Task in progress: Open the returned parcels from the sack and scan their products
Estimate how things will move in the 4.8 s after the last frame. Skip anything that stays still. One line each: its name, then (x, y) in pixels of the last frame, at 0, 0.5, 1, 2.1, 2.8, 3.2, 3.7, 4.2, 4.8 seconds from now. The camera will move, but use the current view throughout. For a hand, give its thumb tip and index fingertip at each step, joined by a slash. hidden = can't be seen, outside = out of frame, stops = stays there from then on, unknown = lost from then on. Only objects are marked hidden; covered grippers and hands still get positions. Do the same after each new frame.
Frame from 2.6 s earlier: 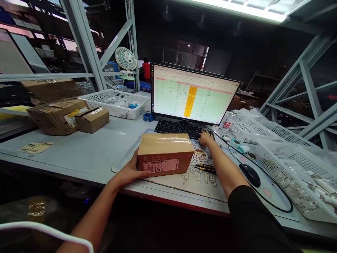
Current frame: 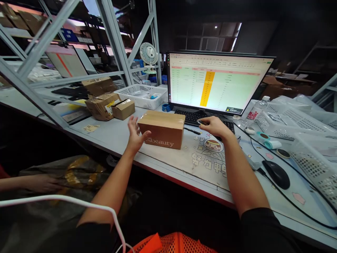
small brown cardboard box with beauty logo: (162, 129) (169, 133) (169, 135) (170, 141) (167, 145) (169, 143) (162, 141) (169, 141) (175, 140)
yellow and black utility knife: (209, 124) (205, 125) (206, 127) (180, 113) (168, 113) (181, 116) (218, 149) (215, 158) (215, 158)
left hand: (152, 134)/(135, 117) (157, 138)/(160, 128) (158, 141)/(160, 130) (156, 145)/(162, 131) (158, 146)/(161, 129) (157, 147)/(161, 129) (155, 138)/(155, 120) (172, 138)/(168, 133) (173, 130)/(168, 133)
right hand: (201, 127)/(197, 124) (195, 124)/(191, 123) (197, 127)/(195, 128) (170, 118)/(166, 118) (152, 122)/(156, 124) (164, 125)/(166, 127) (213, 149)/(210, 146) (193, 126)/(192, 123) (185, 114)/(188, 123)

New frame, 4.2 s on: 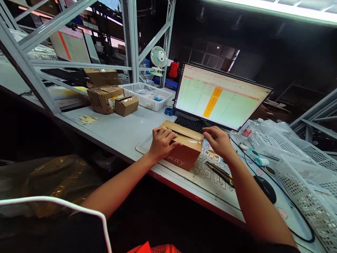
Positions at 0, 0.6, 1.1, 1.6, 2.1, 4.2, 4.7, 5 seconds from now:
left hand: (183, 144)/(176, 138) (184, 136)/(177, 138) (182, 145)/(177, 142) (177, 139)/(187, 133) (178, 141)/(191, 135) unknown
right hand: (202, 135)/(200, 132) (192, 122)/(193, 131) (192, 123)/(193, 133) (192, 123)/(192, 131) (193, 121)/(193, 127) unknown

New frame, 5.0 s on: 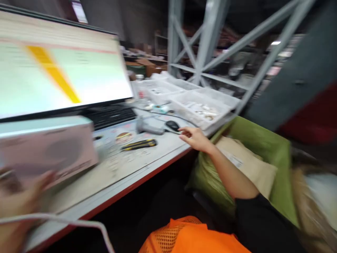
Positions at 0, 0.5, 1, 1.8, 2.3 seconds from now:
pink and light blue product box: hidden (20, 154) outside outside outside
gray handheld barcode scanner: (148, 127) (144, 128) (110, 135) (144, 128) (149, 130)
right hand: (178, 137)/(176, 132) (143, 134)/(146, 127) (115, 148)/(110, 144) (145, 132)/(145, 126) (109, 126)/(111, 116)

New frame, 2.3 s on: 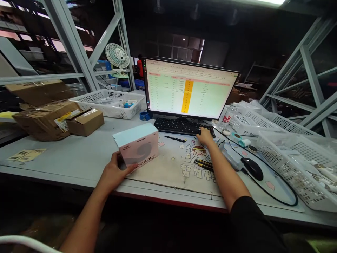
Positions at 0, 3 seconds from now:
right hand: (196, 135)/(199, 128) (244, 151)/(244, 147)

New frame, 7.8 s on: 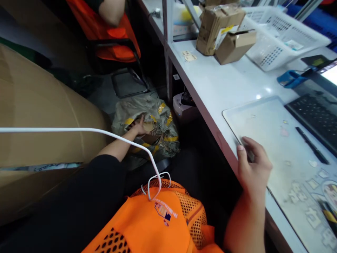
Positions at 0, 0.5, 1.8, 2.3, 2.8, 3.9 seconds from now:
larger brown cardboard box with Be better slogan: (149, 134) (139, 85) (287, 120) (310, 138) (336, 125) (260, 96)
left hand: (153, 132)/(143, 115) (81, 83)/(110, 82) unknown
right hand: (240, 147)/(243, 138) (253, 150)/(249, 142) (336, 171)/(336, 156) outside outside outside

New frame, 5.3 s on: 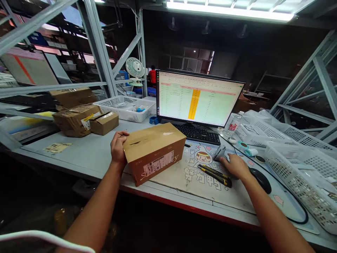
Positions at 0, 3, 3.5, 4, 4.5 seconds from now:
yellow and black utility knife: (215, 175) (203, 154) (207, 157) (203, 147) (193, 140)
gray handheld barcode scanner: (224, 158) (234, 161) stops
larger brown cardboard box with Be better slogan: (155, 152) hidden (145, 155) (151, 155) (151, 153)
right hand: (221, 156)/(226, 156) (193, 155)/(187, 149) (198, 151)/(196, 147) (195, 144)/(193, 142) (184, 138)/(186, 140)

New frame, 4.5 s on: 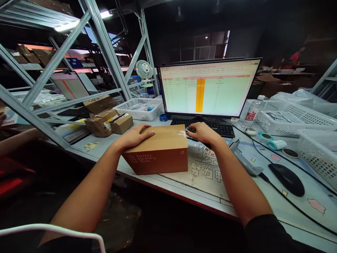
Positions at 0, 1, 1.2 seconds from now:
yellow and black utility knife: (198, 134) (202, 142) (202, 142)
right hand: (188, 133)/(190, 135) (189, 138)/(197, 141) (190, 140)/(198, 143)

